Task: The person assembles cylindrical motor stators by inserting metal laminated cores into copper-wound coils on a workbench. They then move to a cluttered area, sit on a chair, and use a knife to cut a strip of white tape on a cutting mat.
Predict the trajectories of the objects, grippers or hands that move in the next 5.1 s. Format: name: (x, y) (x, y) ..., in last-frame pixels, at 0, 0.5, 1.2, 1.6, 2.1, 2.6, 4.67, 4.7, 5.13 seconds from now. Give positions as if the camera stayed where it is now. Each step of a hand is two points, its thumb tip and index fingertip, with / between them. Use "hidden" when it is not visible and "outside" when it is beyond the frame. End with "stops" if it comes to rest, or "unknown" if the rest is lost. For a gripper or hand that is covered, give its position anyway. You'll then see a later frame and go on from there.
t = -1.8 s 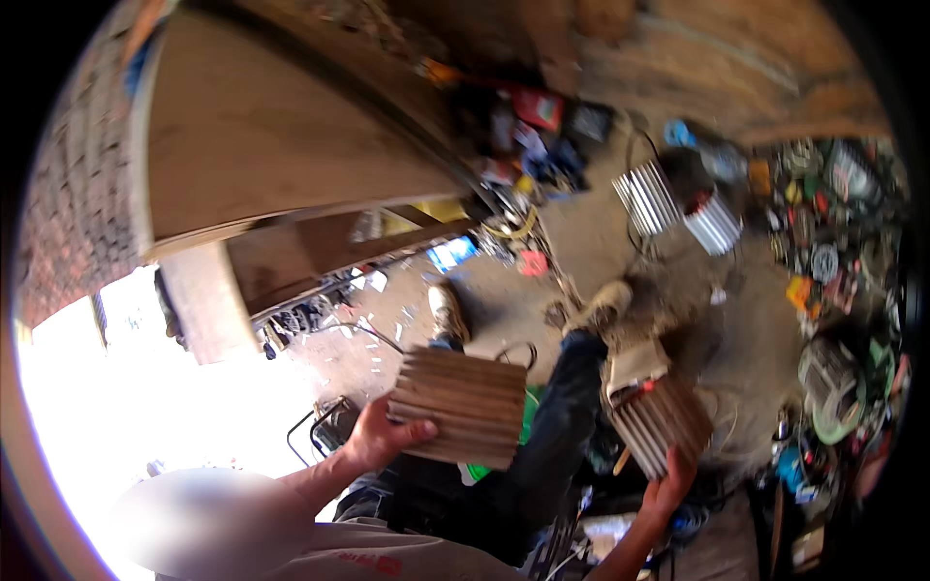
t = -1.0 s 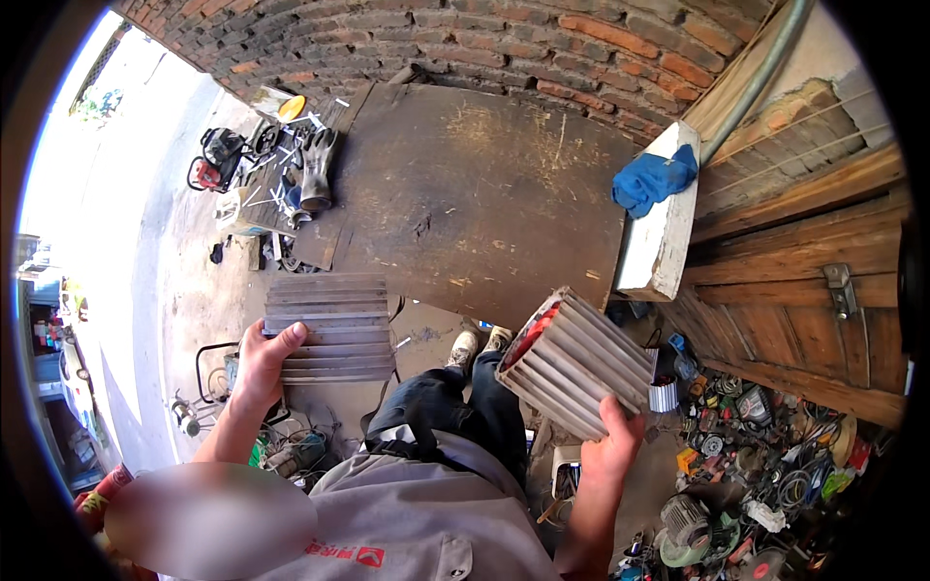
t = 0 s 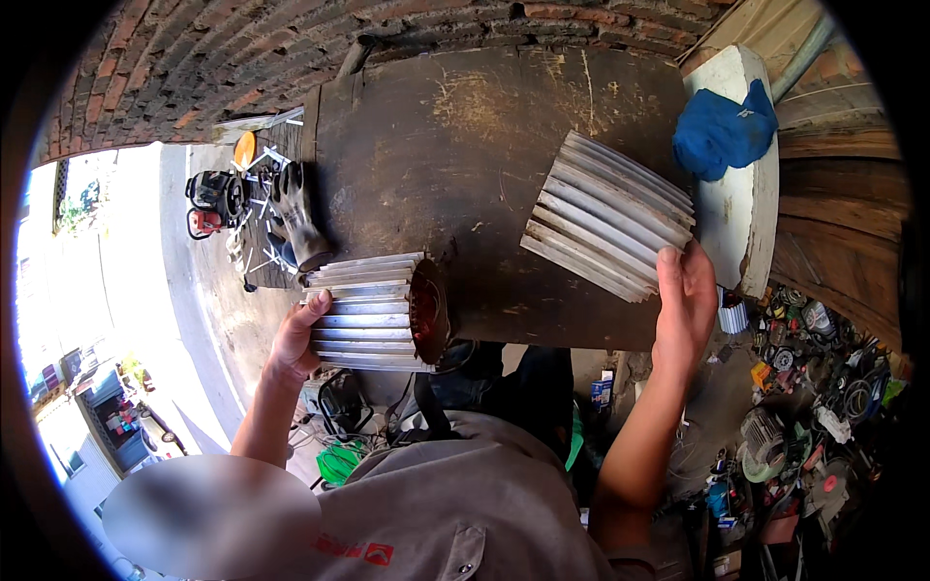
finned motor stator with red windings: (372, 311) (366, 289) (365, 288) (372, 287) (376, 260) (416, 254) (394, 263) stops
large finned motor stator with red windings: (609, 215) (568, 281) stops
left hand: (320, 292)/(350, 293) (322, 248)/(346, 262) (306, 280)/(336, 281) (326, 295)/(342, 276) (397, 274)/(363, 278) (435, 276)/(387, 248) (590, 414)/(607, 383) (587, 419)/(608, 393) (624, 430)/(639, 410)
right hand: (674, 248)/(676, 227) (411, 300)/(424, 262) (390, 290)/(391, 284) (513, 295)/(510, 282) (574, 343)/(568, 332) (660, 315)/(651, 304) (631, 426)/(638, 417) (629, 432)/(636, 423) (658, 452)/(663, 443)

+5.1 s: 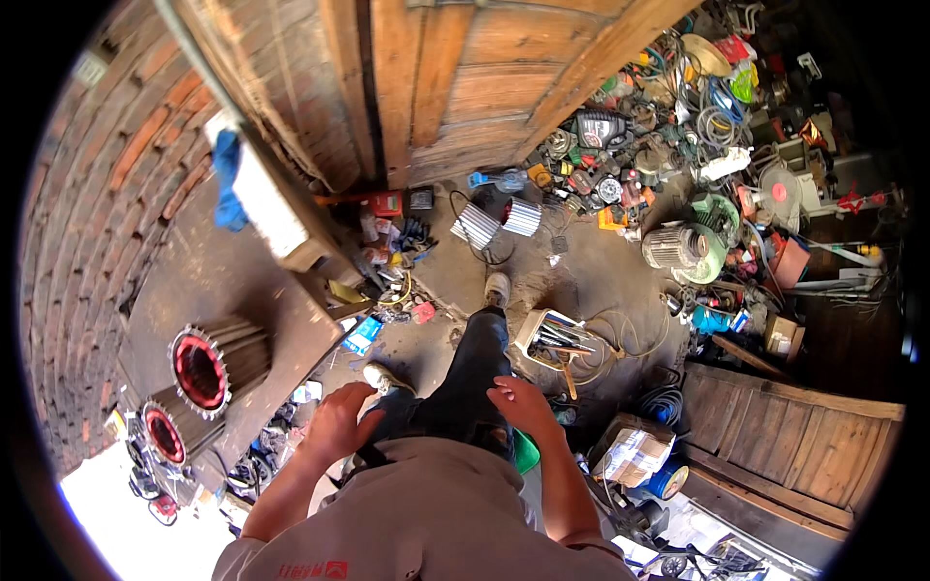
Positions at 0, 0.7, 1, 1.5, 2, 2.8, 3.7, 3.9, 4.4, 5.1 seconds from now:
shiny silver finned motor stator: (520, 216) (520, 216) (518, 215) (557, 243) (450, 330) (99, 362) (130, 354) (128, 357) stops
left hand: (380, 416)/(374, 393) (490, 278)/(476, 267) (517, 212)/(509, 218) (561, 264)/(540, 250) (473, 382)/(421, 349) (93, 339)/(93, 338) (111, 341)/(122, 344) (108, 343)/(120, 346) (109, 357)/(121, 360) (108, 366)/(119, 366)
right hand: (491, 393)/(498, 380) (528, 229)/(540, 238) (525, 217)/(522, 224) (579, 258)/(576, 260) (503, 340)/(496, 339) (428, 330)/(422, 329) (222, 341)/(225, 332) (156, 307)/(158, 300) (144, 356)/(149, 361) (136, 332)/(136, 329)

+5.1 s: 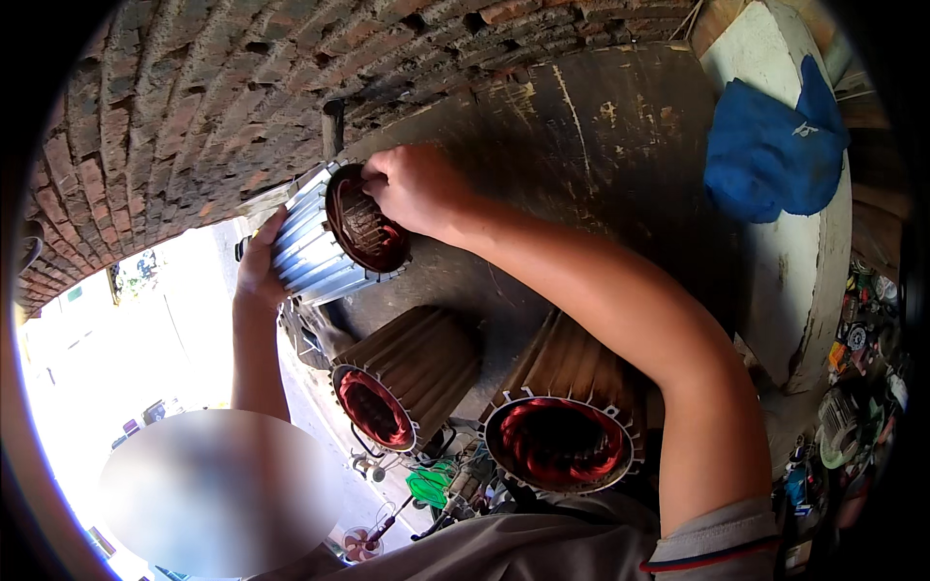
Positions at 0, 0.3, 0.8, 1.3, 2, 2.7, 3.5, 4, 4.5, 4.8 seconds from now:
right hand: (369, 188)/(369, 178) (371, 201)/(361, 191) (374, 215)/(356, 202) (410, 188)/(412, 187) (412, 222)/(413, 214) (413, 226)/(406, 226) (416, 222)/(412, 234) (417, 198)/(411, 191) (410, 206)/(401, 203) (395, 203)/(396, 209)

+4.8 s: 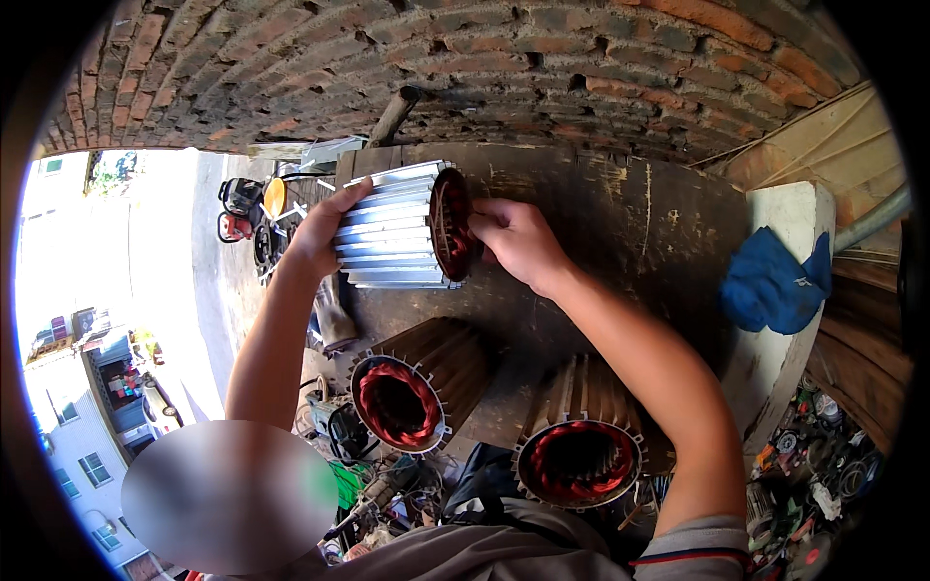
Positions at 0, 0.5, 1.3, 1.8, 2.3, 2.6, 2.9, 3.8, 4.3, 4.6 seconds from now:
left hand: (364, 176)/(380, 192) (362, 176)/(381, 194) (360, 176)/(376, 190) (359, 176)/(376, 190) (367, 175)/(386, 191) (375, 176)/(392, 192) (381, 174)/(397, 192) (385, 172)/(403, 186) (369, 228)/(392, 220) (368, 228)/(388, 222)
right hand: (468, 218)/(463, 223) (444, 226)/(444, 241) (442, 187)/(437, 206) (422, 220)/(423, 215) (445, 222)/(441, 213) (446, 230)/(436, 211) (455, 242)/(445, 210) (487, 288)/(499, 253) (457, 286)/(472, 273) (500, 260)/(488, 238)

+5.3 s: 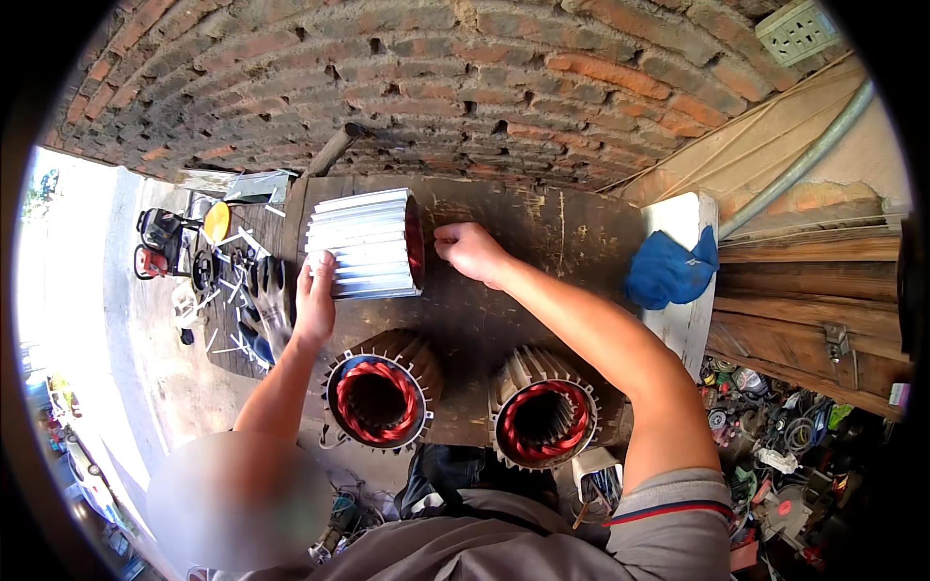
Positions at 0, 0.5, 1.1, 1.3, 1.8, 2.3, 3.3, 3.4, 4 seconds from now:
shiny silver finned motor stator: (366, 244) (363, 247) (359, 241) (360, 240) (360, 238) (402, 219) (470, 268) (486, 277) hidden
left hand: (320, 255)/(336, 254) (318, 259)/(332, 264) (318, 252)/(331, 264) (322, 251)/(334, 262) (324, 248)/(339, 253) (391, 237)/(376, 215) (494, 328)/(504, 273) (510, 343)/(523, 289) (640, 430)/(636, 415)
right hand: (435, 247)/(431, 235) (425, 230)/(421, 222) (416, 215)/(400, 201) (417, 231)/(394, 212) (423, 251)/(405, 230) (650, 393)/(644, 375) (596, 496)/(595, 485) (599, 496)/(598, 486) (624, 414)/(621, 410)

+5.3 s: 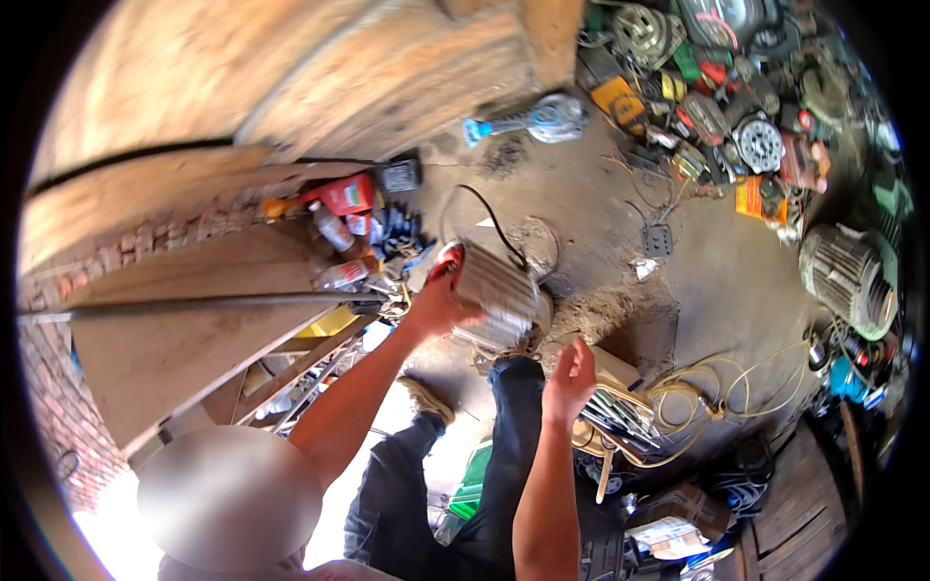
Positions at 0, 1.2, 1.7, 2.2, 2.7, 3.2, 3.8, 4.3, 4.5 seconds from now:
finned motor stator with black cable: (487, 296) hidden (100, 420) (117, 385) (115, 383) (123, 381) stops

